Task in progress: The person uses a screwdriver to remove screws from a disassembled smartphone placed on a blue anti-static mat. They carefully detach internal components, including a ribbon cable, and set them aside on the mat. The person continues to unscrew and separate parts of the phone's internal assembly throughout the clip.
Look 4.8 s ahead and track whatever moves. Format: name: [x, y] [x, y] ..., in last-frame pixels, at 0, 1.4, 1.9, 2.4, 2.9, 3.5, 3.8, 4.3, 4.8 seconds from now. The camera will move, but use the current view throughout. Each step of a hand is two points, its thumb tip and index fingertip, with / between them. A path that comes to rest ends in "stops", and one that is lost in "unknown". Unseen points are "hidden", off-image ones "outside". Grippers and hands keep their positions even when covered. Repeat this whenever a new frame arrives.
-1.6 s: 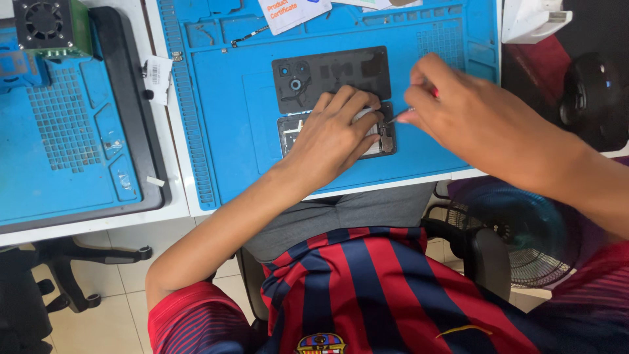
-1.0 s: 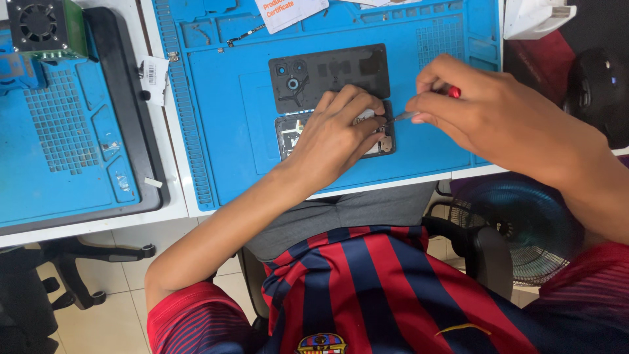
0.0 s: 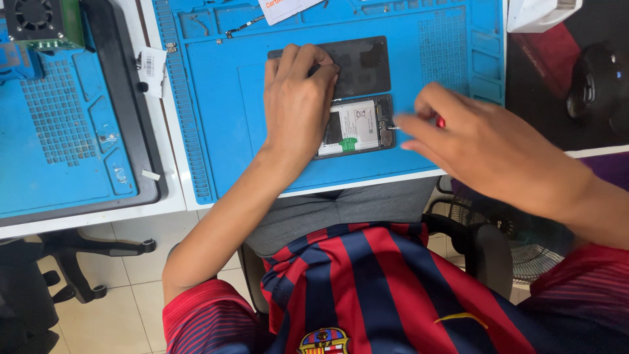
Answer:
red-handled precision screwdriver: [429, 123] [433, 109] [435, 108] [437, 111] [450, 112] [442, 124] [432, 137] [434, 126] [432, 126]
left hand: [331, 78]/[335, 71] [381, 141]/[386, 127] [384, 140]/[384, 128] [384, 139]/[389, 125] [379, 133]/[377, 124] [333, 77]/[335, 70] [327, 75]/[331, 67] [323, 76]/[332, 66] [383, 131]/[384, 116]
right hand: [419, 147]/[411, 115] [417, 142]/[424, 101] [432, 130]/[425, 109] [440, 133]/[427, 114] [437, 133]/[441, 117] [427, 149]/[432, 132] [411, 158]/[424, 129] [412, 152]/[439, 112] [424, 148]/[431, 129]

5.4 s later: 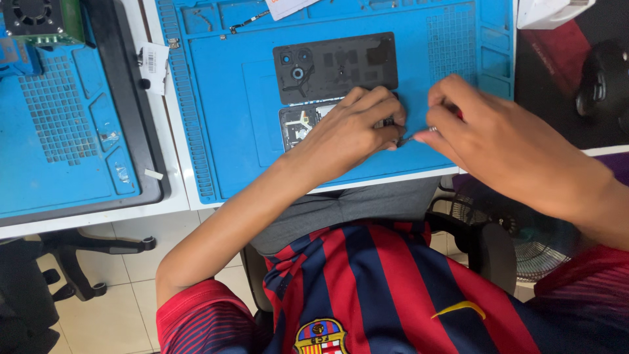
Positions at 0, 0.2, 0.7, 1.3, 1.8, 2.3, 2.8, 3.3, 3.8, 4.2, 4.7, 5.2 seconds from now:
red-handled precision screwdriver: [443, 123] [442, 123] [444, 131] [459, 128] [442, 140] [428, 157] [419, 164] [415, 160] [423, 159] [429, 156] [429, 143] [428, 147]
left hand: [390, 154]/[396, 144] [388, 153]/[395, 144] [388, 153]/[398, 143] [356, 127]/[361, 114] [345, 112]/[337, 106] [342, 103]/[333, 94] [360, 113]/[352, 104] [351, 100]/[343, 95] [325, 97]/[337, 80] [329, 80]/[329, 69] [339, 90]/[326, 89] [371, 164]/[379, 151]
right hand: [426, 152]/[445, 126] [425, 150]/[444, 118] [452, 148]/[433, 132] [442, 146]/[441, 130] [428, 159]/[419, 142] [422, 171]/[404, 139] [398, 175]/[419, 157] [407, 168]/[416, 149] [419, 192]/[426, 152] [430, 169]/[426, 147] [410, 166]/[432, 137] [419, 170]/[412, 139]

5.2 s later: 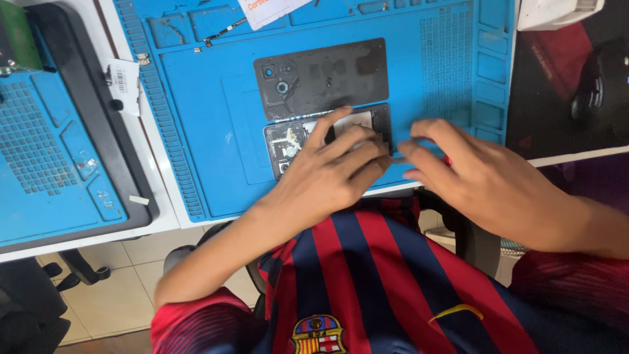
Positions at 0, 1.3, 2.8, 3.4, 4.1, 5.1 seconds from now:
red-handled precision screwdriver: [432, 159] [437, 169] [356, 160] [311, 178] [316, 171] [314, 155]
left hand: [371, 175]/[379, 162] [375, 174]/[376, 165] [320, 61]/[321, 62] [323, 58]/[325, 58] [273, 131]/[274, 123] [256, 146]/[263, 135]
right hand: [421, 183]/[416, 150] [428, 186]/[429, 162] [349, 178]/[349, 165] [327, 187]/[338, 174] [323, 189]/[343, 175] [331, 175]/[314, 156]

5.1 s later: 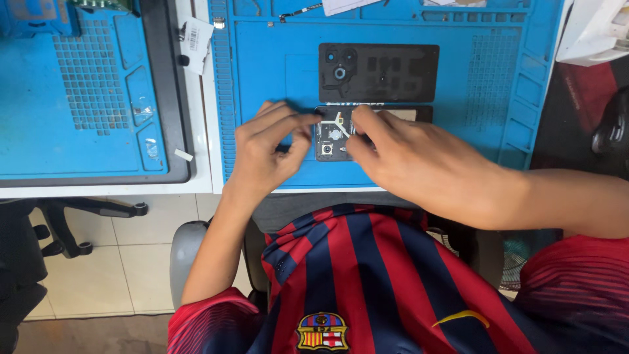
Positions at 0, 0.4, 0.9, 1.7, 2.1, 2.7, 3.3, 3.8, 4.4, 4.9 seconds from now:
red-handled precision screwdriver: [364, 141] [364, 149] [370, 146] [382, 154] [397, 145] [379, 131] [336, 151] [343, 152] [343, 117] [350, 129]
left hand: [302, 127]/[313, 117] [326, 138]/[324, 125] [338, 164]/[333, 141] [353, 176]/[347, 149] [348, 163]/[341, 151] [328, 125]/[326, 114] [372, 76]/[380, 69] [360, 80]/[374, 66] [320, 142]/[322, 131] [329, 142]/[332, 133]
right hand: [376, 162]/[365, 141] [386, 162]/[367, 145] [379, 161]/[379, 139] [402, 168]/[378, 153] [412, 157]/[382, 141] [383, 145]/[370, 136] [351, 175]/[348, 152] [363, 171]/[355, 145] [350, 143]/[360, 120] [381, 153]/[355, 129]

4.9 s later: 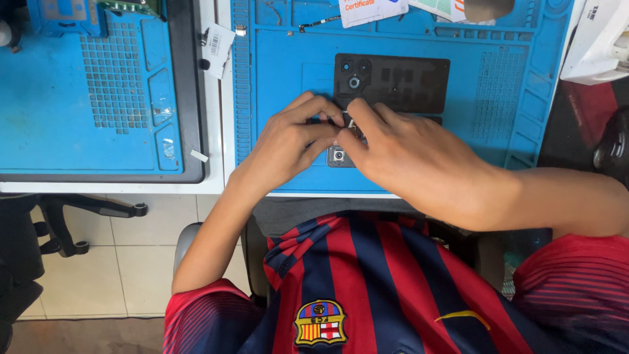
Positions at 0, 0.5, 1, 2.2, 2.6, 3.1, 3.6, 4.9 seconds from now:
red-handled precision screwdriver: [360, 132] [361, 125] [365, 134] [395, 125] [384, 135] [341, 144] [345, 145] [351, 124]
left hand: [338, 144]/[341, 136] [338, 147]/[344, 137] [339, 145]/[343, 136] [331, 119]/[332, 112] [334, 123]/[332, 115] [347, 99]/[350, 91] [377, 86]/[381, 81] [309, 102]/[306, 109]
right hand: [389, 156]/[365, 132] [368, 141]/[374, 117] [382, 154]/[356, 133] [389, 142]/[376, 130] [383, 150]/[368, 137] [345, 168]/[359, 150] [343, 165]/[359, 153] [354, 143]/[354, 122]

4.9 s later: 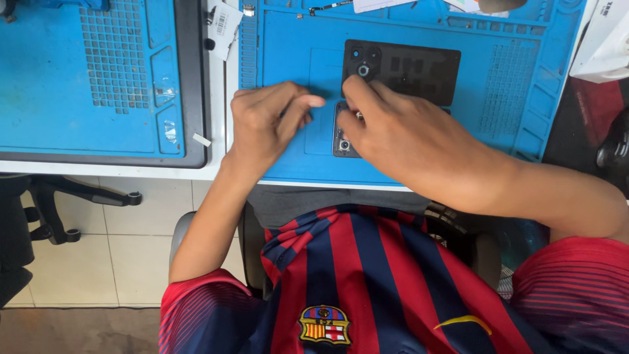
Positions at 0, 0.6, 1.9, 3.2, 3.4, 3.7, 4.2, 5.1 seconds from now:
red-handled precision screwdriver: [358, 115] [363, 120] [380, 118] [353, 158] [342, 153] [340, 155] [349, 132] [349, 133]
left hand: [315, 91]/[311, 99] [307, 84]/[314, 74] [336, 142]/[340, 127] [346, 101]/[346, 91] [379, 93]/[381, 85] [399, 86]/[407, 76] [327, 127]/[334, 105] [327, 166]/[324, 142]
right hand: [360, 135]/[361, 114] [378, 140]/[359, 117] [386, 134]/[372, 121] [346, 171]/[368, 156] [349, 179]/[362, 163] [351, 180]/[361, 163] [346, 163]/[367, 142] [355, 166]/[349, 136]

